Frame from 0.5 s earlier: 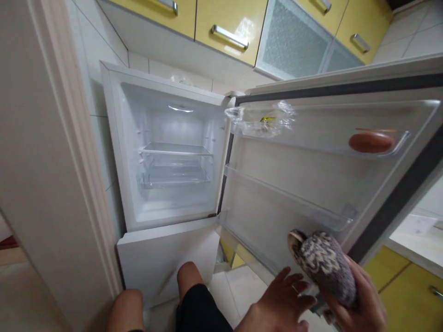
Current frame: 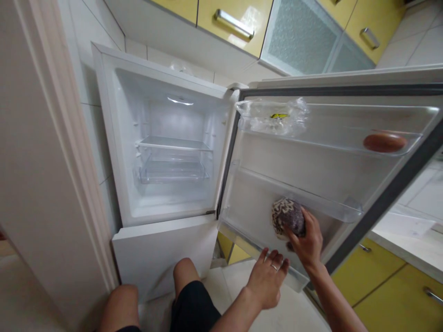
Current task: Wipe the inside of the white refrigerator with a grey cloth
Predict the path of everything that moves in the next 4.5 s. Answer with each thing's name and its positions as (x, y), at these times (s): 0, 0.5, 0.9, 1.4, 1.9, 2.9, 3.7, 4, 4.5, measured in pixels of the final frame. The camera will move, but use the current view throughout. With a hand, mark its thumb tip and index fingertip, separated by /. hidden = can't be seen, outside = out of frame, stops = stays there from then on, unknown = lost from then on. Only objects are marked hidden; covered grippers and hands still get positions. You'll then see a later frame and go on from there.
grey patterned cloth: (287, 219) (234, 189) (225, 188) (217, 221) (231, 239) (317, 288) (331, 313) (326, 251) (232, 210)
white upper refrigerator door: (311, 180) (308, 175) (306, 170) (302, 165) (304, 165) (307, 162) (302, 162) (306, 162) (308, 164)
left hand: (285, 287)/(288, 261) (286, 287)/(288, 261) (288, 284)/(292, 257) (287, 279)/(292, 269) (288, 285)/(288, 257) (248, 258)/(248, 237) (246, 259)/(253, 234) stops
right hand: (285, 223)/(299, 208) (236, 194)/(236, 180) (227, 196)/(222, 184) (218, 227)/(213, 223) (232, 248)/(224, 243) (325, 311)/(320, 285) (340, 308)/(342, 304) (325, 252)/(332, 237) (233, 213)/(230, 200)

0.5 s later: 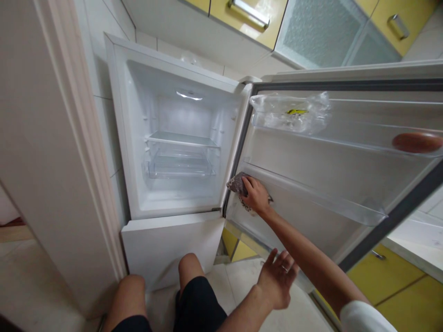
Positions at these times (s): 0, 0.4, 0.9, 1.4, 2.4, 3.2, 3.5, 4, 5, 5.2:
grey patterned cloth: (242, 187) (233, 186) (223, 218) (237, 237) (328, 293) (342, 320) (341, 256) (238, 208) (287, 263) (295, 268)
white upper refrigerator door: (322, 175) (320, 170) (316, 165) (317, 164) (322, 162) (316, 162) (321, 162) stops
left hand: (294, 290)/(296, 264) (296, 287)/(300, 260) (295, 282)/(300, 271) (296, 288)/(296, 260) (254, 257)/(255, 236) (252, 258)/(260, 234) (253, 258)/(261, 235) (253, 258)/(260, 236) (249, 256)/(257, 238) (249, 256)/(257, 237)
right hand: (244, 192)/(244, 178) (234, 194)/(229, 181) (224, 225)/(219, 220) (239, 247)/(230, 241) (336, 318)/(332, 291) (353, 317)/(354, 312) (340, 258)/(348, 242) (240, 211)/(237, 198) (285, 262)/(278, 259) (295, 269)/(288, 265)

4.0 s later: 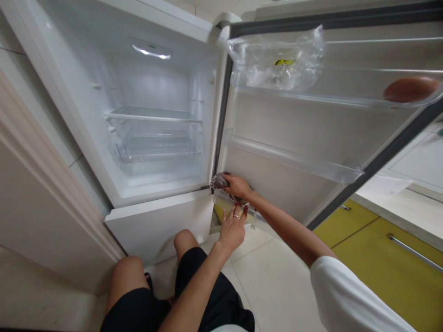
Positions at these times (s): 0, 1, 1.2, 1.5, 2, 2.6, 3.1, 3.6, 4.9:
grey patterned cloth: (225, 184) (271, 227) (277, 230) (284, 224) (282, 208) (270, 217) (248, 218) (250, 219) (258, 167)
white upper refrigerator door: (308, 129) (308, 133) (305, 131) (307, 131) (308, 129) (311, 132) (311, 132) (311, 132) (304, 138)
left hand: (240, 227)/(246, 207) (236, 226)/(244, 209) (237, 226)/(244, 209) (237, 226)/(244, 208) (241, 228)/(244, 208) (237, 213)/(262, 214) (245, 219)/(239, 212) (253, 229)/(248, 227) (249, 223)/(251, 206)
right hand: (226, 187)/(223, 175) (269, 226)/(263, 224) (277, 230)/(272, 228) (284, 225)/(277, 222) (289, 205)/(284, 196) (286, 212)/(281, 199) (286, 210)/(285, 203) (254, 231)/(268, 202) (260, 171)/(263, 160)

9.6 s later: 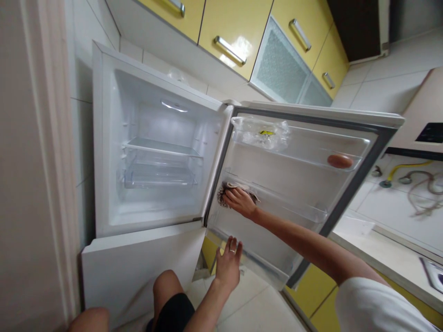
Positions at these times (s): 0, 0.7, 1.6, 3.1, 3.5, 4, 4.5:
grey patterned cloth: (233, 195) (294, 228) (279, 190) (301, 180) (333, 187) (297, 153) (225, 140)
white upper refrigerator door: (284, 189) (276, 188) (278, 187) (277, 190) (273, 191) stops
right hand: (228, 198)/(224, 196) (303, 237)/(294, 224) (270, 187)/(269, 185) (310, 185)/(299, 173) (335, 195)/(350, 180) (294, 158)/(306, 142) (222, 145)/(218, 138)

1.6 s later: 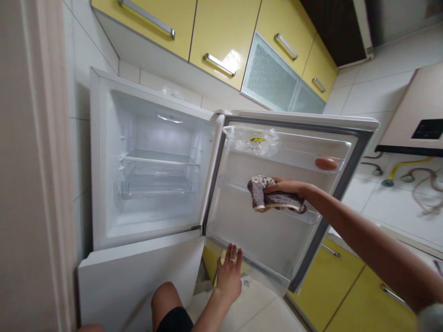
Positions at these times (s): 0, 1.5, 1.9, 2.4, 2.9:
grey patterned cloth: (271, 196) (292, 184) (321, 191) (283, 158) (215, 149)
right hand: (261, 192)/(261, 191) (301, 189)/(290, 178) (324, 198)/(335, 183) (281, 163)/(290, 148) (213, 153)/(209, 148)

